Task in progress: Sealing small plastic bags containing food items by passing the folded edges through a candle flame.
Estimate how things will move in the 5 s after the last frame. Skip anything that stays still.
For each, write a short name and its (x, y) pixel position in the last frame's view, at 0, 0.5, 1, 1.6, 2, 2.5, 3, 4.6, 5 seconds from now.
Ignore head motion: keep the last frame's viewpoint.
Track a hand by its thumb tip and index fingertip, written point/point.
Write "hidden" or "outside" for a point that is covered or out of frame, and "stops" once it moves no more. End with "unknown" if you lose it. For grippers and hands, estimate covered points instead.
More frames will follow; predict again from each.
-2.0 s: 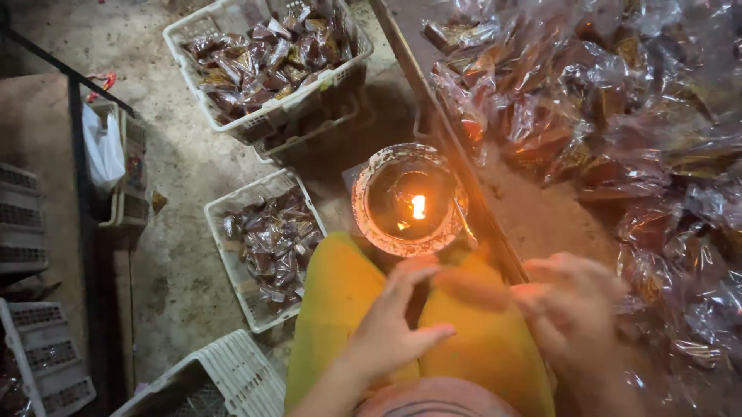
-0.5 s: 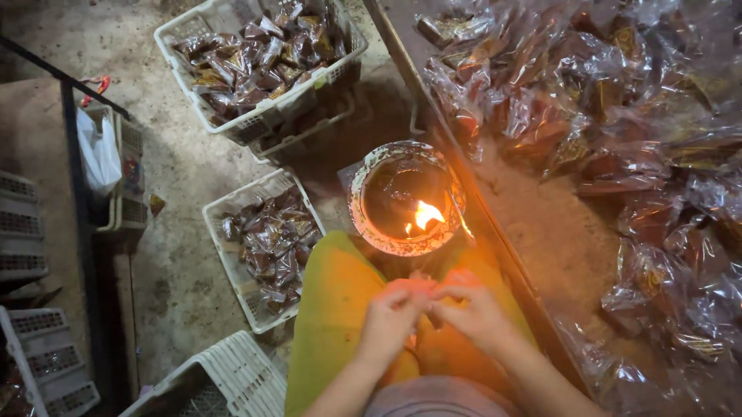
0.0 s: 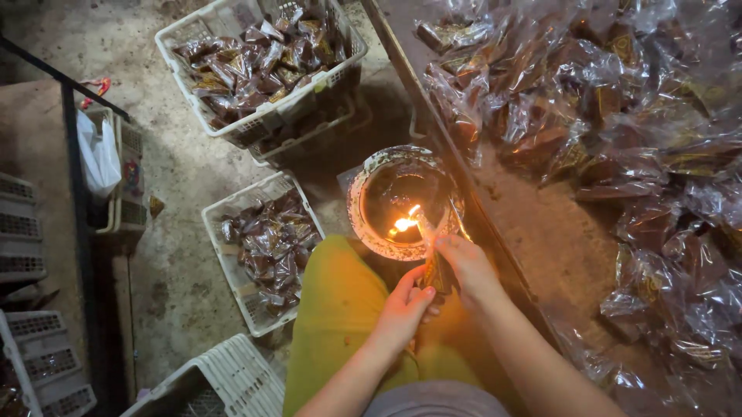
small plastic bag of brown food: (435, 266) (420, 282) (309, 264) hidden hidden hidden hidden hidden hidden
small plastic bag of brown food: hidden hidden hidden (581, 297) (476, 348) (444, 316) (440, 317) (415, 288) (342, 254)
left hand: (429, 292)/(429, 270) (416, 298)/(417, 257) (320, 287)/(295, 254) (394, 306)/(389, 270) (446, 341)/(444, 333) (424, 320)/(426, 321) (450, 333)/(440, 296) (408, 297)/(412, 263) (339, 276)/(337, 270)
right hand: (442, 244)/(433, 247) (430, 268)/(447, 280) (545, 282)/(543, 274) (576, 305)/(574, 293) (496, 298)/(505, 266) (465, 321)/(465, 319) (463, 310)/(458, 323) (434, 310)/(447, 323) (549, 289)/(539, 260)

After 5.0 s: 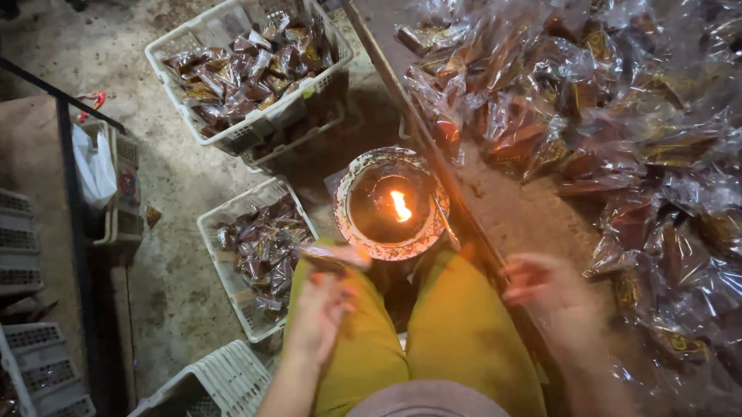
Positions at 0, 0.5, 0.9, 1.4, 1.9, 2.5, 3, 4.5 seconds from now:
small plastic bag of brown food: hidden hidden hidden hidden (559, 255) (424, 360) (442, 389) (417, 318)
bunch of clear bags of brown food: hidden hidden hidden (557, 229) (548, 210) stops
left hand: (326, 281)/(324, 275) (281, 285)/(290, 272) (292, 281)/(299, 268) (297, 284)/(303, 269) (301, 280)/(304, 267) (416, 332)/(444, 320) (438, 375)/(442, 354) (398, 348)/(394, 343)

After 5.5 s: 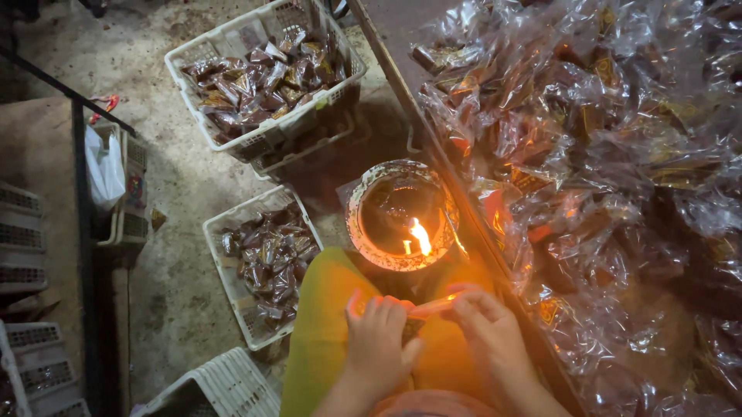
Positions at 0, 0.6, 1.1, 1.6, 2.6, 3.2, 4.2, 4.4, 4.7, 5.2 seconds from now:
small plastic bag of brown food: (420, 315) (426, 294) (409, 293) (291, 318) hidden hidden hidden hidden hidden hidden
small plastic bag of brown food: hidden hidden hidden hidden (442, 392) (392, 325) (403, 345) (392, 334) (394, 340) (414, 334)
left hand: (419, 337)/(411, 308) (365, 288)/(373, 293) (396, 310)/(399, 300) (284, 325)/(277, 298) (429, 398)/(442, 380) (390, 322)/(388, 303) (419, 382)/(423, 327) (369, 303)/(369, 304) (383, 303)/(383, 295) (412, 326)/(419, 310)
right hand: (464, 307)/(454, 303) (432, 280)/(427, 285) (426, 289)/(434, 296) (502, 252)/(527, 234) (441, 330)/(438, 328) (415, 389)/(393, 363) (421, 382)/(441, 379) (443, 347)/(434, 346) (427, 356)/(421, 362) (437, 364)/(434, 363)

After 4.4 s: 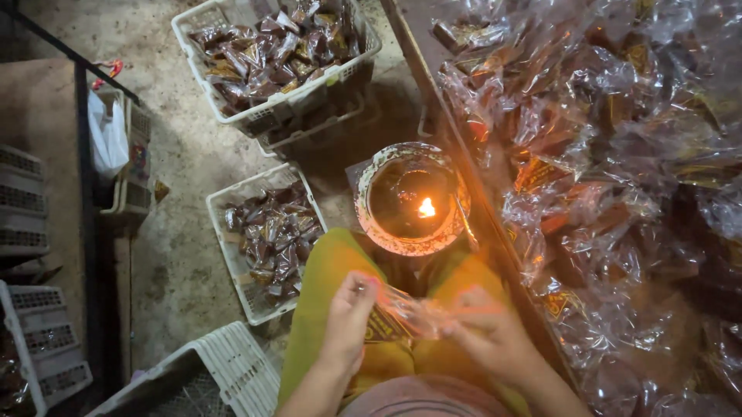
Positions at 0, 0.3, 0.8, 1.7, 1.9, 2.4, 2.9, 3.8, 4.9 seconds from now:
small plastic bag of brown food: (397, 317) (398, 324) (419, 318) (413, 270) (424, 290) hidden hidden hidden hidden
small plastic bag of brown food: (556, 224) (556, 224) (556, 224) (556, 224) (556, 224) (563, 214) (449, 292) (437, 308) (412, 294)
left hand: (374, 286)/(374, 288) (388, 287)/(388, 280) (417, 311)/(425, 295) (421, 296)/(408, 251) (405, 297)/(417, 260) (309, 271)/(292, 253) (436, 310)/(431, 282) (430, 328)/(414, 270) (411, 287)/(411, 286)
right hand: (447, 332)/(438, 331) (430, 340)/(425, 347) (440, 349)/(437, 348) (436, 255)/(434, 260) (433, 274)/(437, 297) (540, 212)/(567, 207) (460, 315)/(477, 251) (463, 313)/(463, 324) (419, 283)/(415, 279)

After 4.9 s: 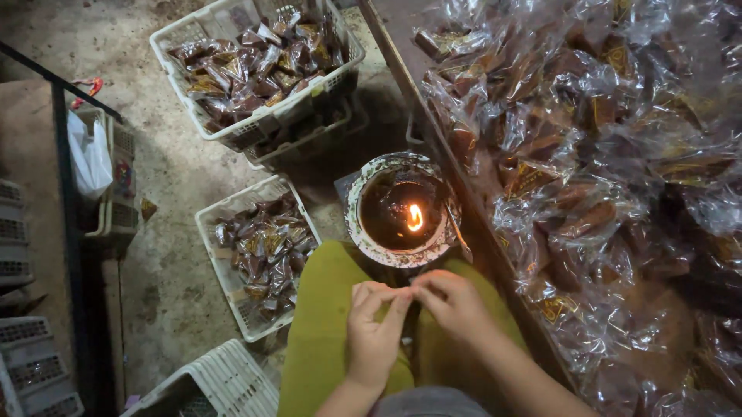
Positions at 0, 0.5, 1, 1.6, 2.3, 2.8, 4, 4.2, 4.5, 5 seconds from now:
small plastic bag of brown food: (412, 307) (430, 267) (420, 304) hidden hidden hidden hidden hidden hidden hidden
small plastic bag of brown food: (527, 253) (527, 253) (527, 253) (538, 270) (464, 328) (444, 340) (451, 268) (451, 267) (428, 303) (412, 295)
left hand: (410, 299)/(411, 298) (434, 333)/(448, 340) (413, 325)/(417, 291) (376, 297)/(373, 267) (428, 319)/(435, 317) (416, 315)/(418, 321) (416, 311)/(423, 313) (439, 332)/(446, 331) (439, 324)/(429, 296) (407, 314)/(399, 277)
right hand: (418, 293)/(415, 289) (431, 253)/(428, 262) (445, 308)/(460, 324) (549, 275)/(540, 268) (549, 282)/(564, 263) (472, 341)/(483, 358) (455, 247)/(444, 246) (456, 246)/(440, 245) (434, 289)/(418, 279) (433, 300)/(430, 292)

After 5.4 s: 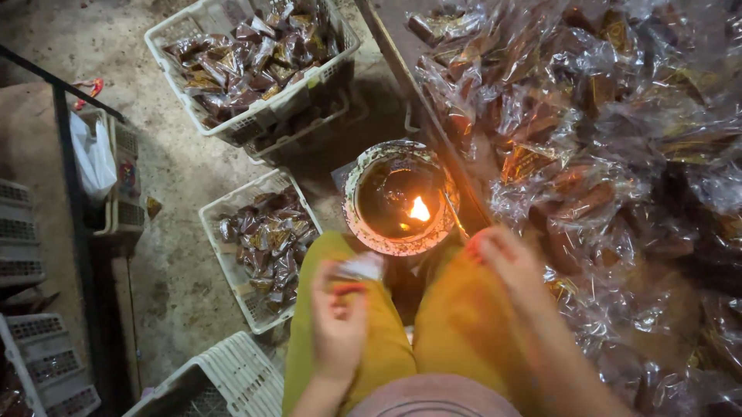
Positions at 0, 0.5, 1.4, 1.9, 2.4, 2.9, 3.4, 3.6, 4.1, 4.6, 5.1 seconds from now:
small plastic bag of brown food: hidden (519, 238) (437, 351) (429, 334) (422, 320) (399, 301) (415, 304) (416, 303) (425, 264) (416, 291) (358, 294)
left hand: (364, 299)/(333, 263) (388, 308)/(400, 292) (431, 346)/(427, 340) (400, 311)/(395, 285) (387, 301)/(395, 302) (366, 284)/(367, 273) (424, 313)/(430, 303) (402, 293)/(411, 295) (402, 297)/(405, 300) (392, 285)/(421, 292) (337, 284)/(351, 265)
right hand: (481, 246)/(472, 246) (548, 251)/(551, 243) (476, 307)/(486, 295) (466, 292)/(453, 278) (489, 277)/(506, 256) (453, 300)/(439, 300) (445, 320)/(446, 248) (422, 331)/(424, 265) (422, 251)/(422, 259) (419, 295)/(432, 294) (471, 250)/(485, 247)

